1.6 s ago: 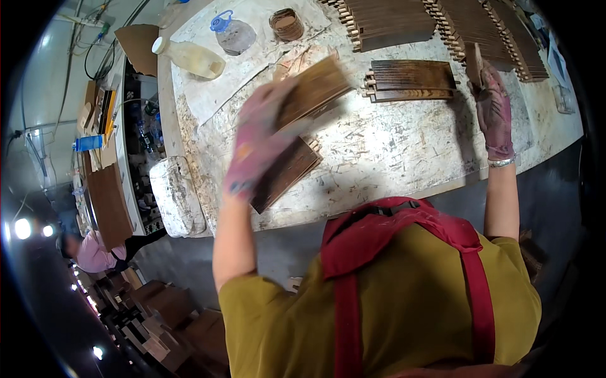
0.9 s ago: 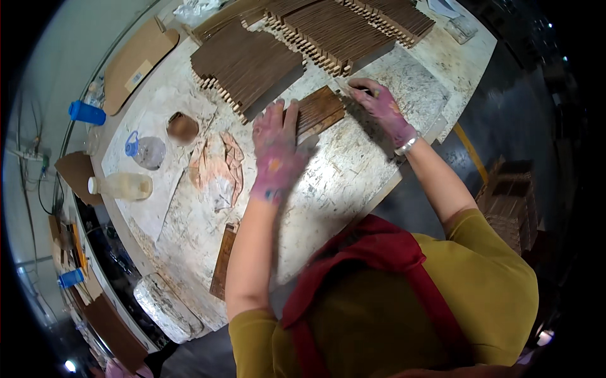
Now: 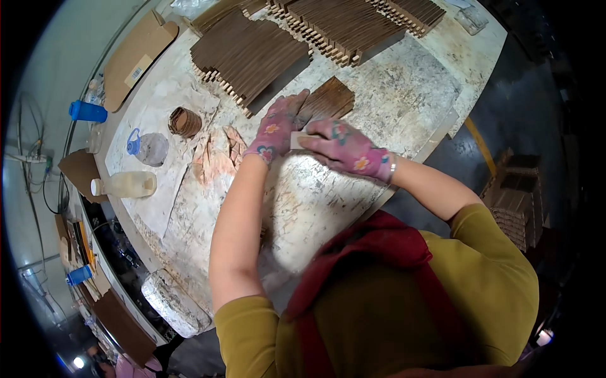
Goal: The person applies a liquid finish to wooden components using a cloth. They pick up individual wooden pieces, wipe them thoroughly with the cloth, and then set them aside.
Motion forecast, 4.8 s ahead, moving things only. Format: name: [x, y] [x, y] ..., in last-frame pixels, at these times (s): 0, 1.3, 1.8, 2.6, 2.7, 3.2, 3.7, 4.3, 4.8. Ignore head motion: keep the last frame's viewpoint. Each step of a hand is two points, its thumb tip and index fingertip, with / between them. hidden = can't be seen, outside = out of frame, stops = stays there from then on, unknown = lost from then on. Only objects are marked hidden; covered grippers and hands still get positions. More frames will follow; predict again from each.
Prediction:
small brown sanding pad: [301, 141] [378, 90] [271, 139] [353, 56] [375, 60] [352, 73] [356, 115] hidden hidden
bunch of notched wooden slats: [319, 107] [316, 111] [322, 103] [318, 113] [318, 111] [313, 109] [315, 110] [290, 128] [313, 107]
left hand: [299, 122]/[303, 93] [305, 113]/[308, 91] [349, 125]/[341, 106] [332, 125]/[324, 91] [330, 123]/[322, 89] [316, 121]/[305, 88] [323, 122]/[312, 94] [340, 135]/[332, 111] [340, 138]/[332, 119]
right hand: [314, 153]/[305, 139] [376, 96]/[375, 79] [300, 146]/[288, 146] [359, 66]/[353, 50] [380, 68]/[375, 55] [358, 81]/[353, 72] [359, 114]/[358, 104] [286, 108]/[298, 101] [285, 151]/[276, 144]

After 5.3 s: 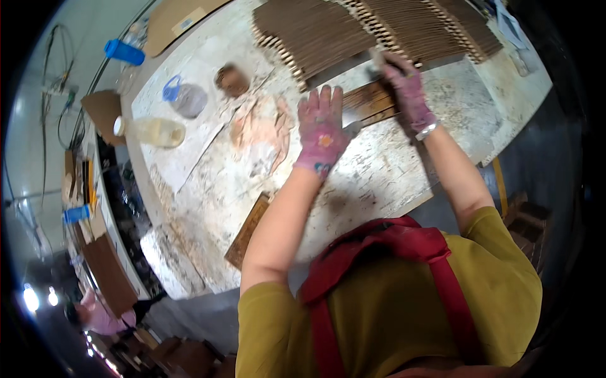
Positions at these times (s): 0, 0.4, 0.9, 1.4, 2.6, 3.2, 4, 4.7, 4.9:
small brown sanding pad: [377, 60] [418, 73] [390, 102] [418, 98] [379, 117] [331, 138] [429, 75] [391, 94] [388, 93]
bunch of notched wooden slats: [356, 106] [286, 126] [228, 223] [252, 235] stops
left hand: [359, 125]/[338, 88] [291, 156]/[268, 118] [239, 251]/[210, 229] [336, 174]/[324, 138] [349, 105]/[349, 93] [394, 136]/[388, 115] [364, 116]/[359, 98] [368, 132]/[357, 93] [371, 137]/[360, 94]
right hand: [381, 63]/[377, 57] [424, 77]/[419, 61] [405, 103]/[388, 97] [426, 100]/[419, 95] [383, 131]/[380, 118] [344, 138]/[338, 130] [436, 84]/[430, 73] [391, 98]/[392, 90] [392, 100]/[392, 91]

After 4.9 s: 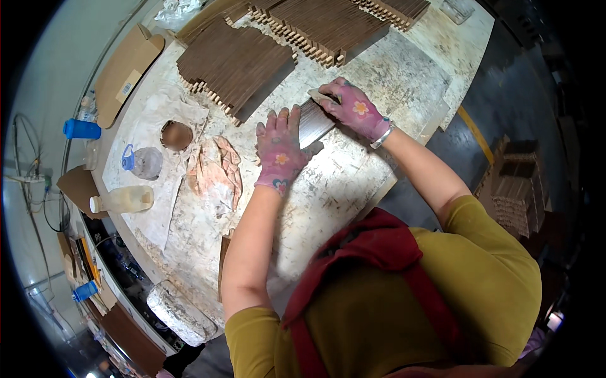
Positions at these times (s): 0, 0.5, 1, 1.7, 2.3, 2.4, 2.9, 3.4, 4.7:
small brown sanding pad: [318, 96] [310, 107] [308, 102] [303, 88] [299, 76] [316, 62] [336, 105] [294, 238] [332, 162]
bunch of notched wooden slats: [307, 126] [287, 139] [288, 136] [281, 151] [297, 130] [298, 129] [189, 231] [234, 266] [190, 267]
left hand: [318, 144]/[294, 108] [320, 135]/[316, 111] [319, 138]/[323, 119] [323, 143]/[317, 124] [303, 145]/[274, 114] [301, 147]/[277, 114] [218, 248]/[179, 218] [251, 280]/[204, 263] [241, 199]/[228, 172]
right hand: [323, 102]/[322, 93] [317, 120]/[316, 110] [310, 109]/[308, 102] [265, 151]/[260, 143] [299, 80]/[301, 71] [314, 67]/[314, 62] [343, 104]/[330, 96] [298, 231]/[277, 219] [337, 159]/[317, 158]

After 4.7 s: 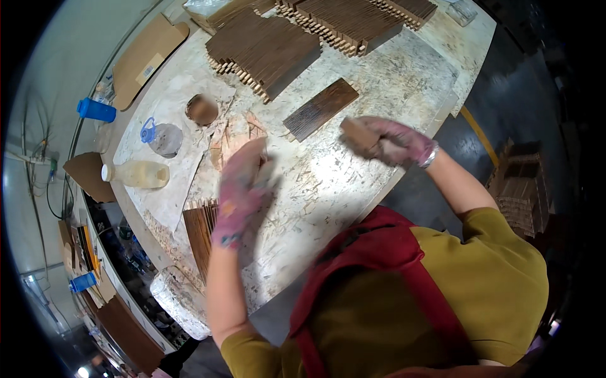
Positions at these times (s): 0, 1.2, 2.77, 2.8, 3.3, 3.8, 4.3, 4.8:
small brown sanding pad: [359, 134] [305, 149] [304, 88] [312, 85] [350, 69] [361, 101] [329, 118] [295, 137]
dark notched wooden slat: [321, 110] [325, 110] [324, 111] [331, 106] [319, 96] [318, 101] [309, 110] [311, 107]
left hand: [270, 165]/[258, 139] [313, 117]/[314, 100] [349, 125]/[337, 107] [344, 123]/[332, 103] [324, 115]/[313, 90] [325, 119]/[320, 97] [343, 133]/[335, 114] [352, 133]/[341, 117]
right hand: [365, 129]/[344, 131] [318, 157]/[305, 150] [311, 94]/[301, 82] [320, 91]/[310, 79] [353, 70]/[350, 69] [364, 98]/[361, 94] [297, 112]/[297, 112] [308, 137]/[303, 134]

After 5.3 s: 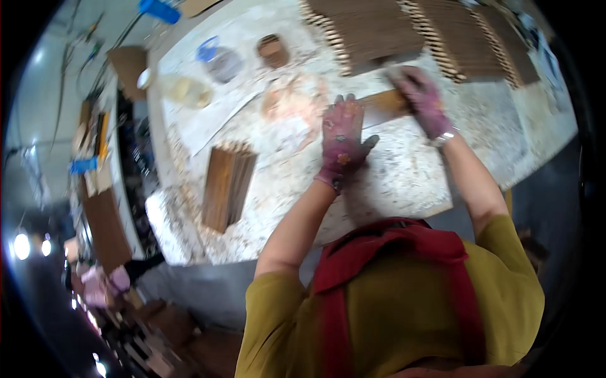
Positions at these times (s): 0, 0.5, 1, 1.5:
small brown sanding pad: [392, 74] [440, 100] [418, 114] [423, 145]
dark notched wooden slat: [373, 110] [394, 110] hidden hidden
left hand: [380, 136]/[365, 105] [400, 129]/[392, 96] [236, 195]/[202, 171] [321, 130]/[298, 98]
right hand: [404, 83]/[402, 73] [445, 106]/[443, 90] [433, 114]/[421, 110] [435, 144]/[419, 133]

